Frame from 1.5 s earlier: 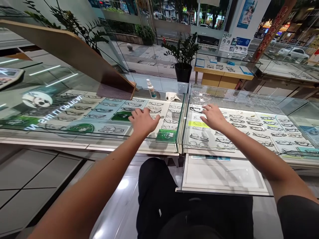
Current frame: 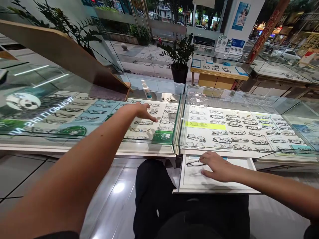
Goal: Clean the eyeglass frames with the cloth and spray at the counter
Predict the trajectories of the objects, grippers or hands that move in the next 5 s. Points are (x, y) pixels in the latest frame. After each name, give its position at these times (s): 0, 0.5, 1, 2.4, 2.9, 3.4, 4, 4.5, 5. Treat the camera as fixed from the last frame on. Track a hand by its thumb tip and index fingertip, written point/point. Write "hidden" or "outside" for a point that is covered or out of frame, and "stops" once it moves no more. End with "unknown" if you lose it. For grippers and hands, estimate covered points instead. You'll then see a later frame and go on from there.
black-framed eyeglasses: (196, 164) (195, 131) stops
clear-framed eyeglasses: (197, 100) (197, 100) (197, 100) (197, 100) (197, 100) (198, 100) (189, 121) (192, 161) (194, 122)
left hand: (162, 116)/(149, 108) (156, 122)/(147, 106) stops
right hand: (201, 171)/(198, 164) (197, 137)/(196, 133) (193, 136)/(194, 132) (195, 146)/(196, 147) (188, 156)/(187, 150) (195, 110)/(197, 111) (191, 129)/(184, 121) (195, 171)/(193, 156) (192, 129)/(195, 122)

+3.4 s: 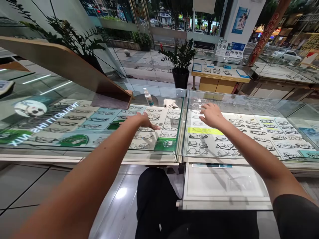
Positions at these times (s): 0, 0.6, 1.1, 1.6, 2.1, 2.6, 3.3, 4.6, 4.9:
clear-framed eyeglasses: (200, 106) (193, 130) (196, 171) (197, 127) (195, 125) stops
right hand: (197, 116)/(200, 117) (195, 139)/(188, 130) (199, 181)/(196, 164) (194, 135)/(198, 127) (190, 128)/(194, 126) (190, 129)/(194, 129) (191, 191)/(191, 188) (200, 102)/(200, 104) (202, 103)/(201, 107)

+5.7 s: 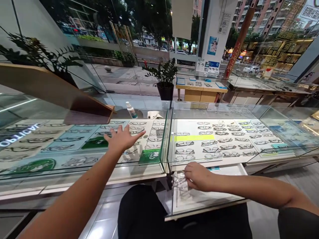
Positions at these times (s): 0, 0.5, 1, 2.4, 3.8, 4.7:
clear-framed eyeglasses: (181, 183) (184, 137) (182, 125) (180, 126) (183, 127) (183, 127)
white display drawer with glass front: (212, 191) (212, 191) (212, 191) (212, 191) (212, 190) (210, 171)
left hand: (145, 130)/(127, 124) (144, 131)/(126, 125) (141, 133)/(124, 127) (140, 133)/(122, 128) (137, 130)/(130, 126) unknown
right hand: (187, 180)/(188, 182) (187, 138)/(185, 139) (183, 126)/(182, 128) (178, 124)/(180, 125) (214, 185)/(213, 178) (210, 159)/(215, 150)

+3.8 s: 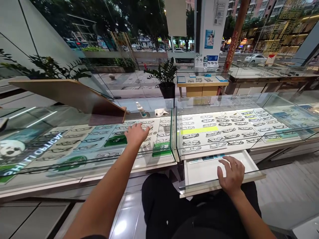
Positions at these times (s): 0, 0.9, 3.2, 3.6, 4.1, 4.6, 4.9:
white display drawer with glass front: (218, 172) (216, 157) stops
white display drawer with glass front: (137, 171) (137, 171) (137, 171) (134, 172) (134, 176) (107, 186) (115, 187)
thin metal-framed eyeglasses: hidden hidden (163, 139) (163, 139) (163, 139) (163, 139) (158, 148)
right hand: (219, 166)/(217, 160) (214, 146)/(217, 137) (218, 145)/(223, 137) (219, 143)/(224, 136) (216, 142)/(220, 136) (163, 162)/(164, 158) unknown

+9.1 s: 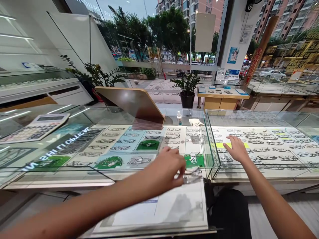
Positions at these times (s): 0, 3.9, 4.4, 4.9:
translucent-framed eyeglasses: (192, 175) (188, 151) stops
bunch of dark wire eyeglasses: (193, 132) hidden (189, 148) (191, 180)

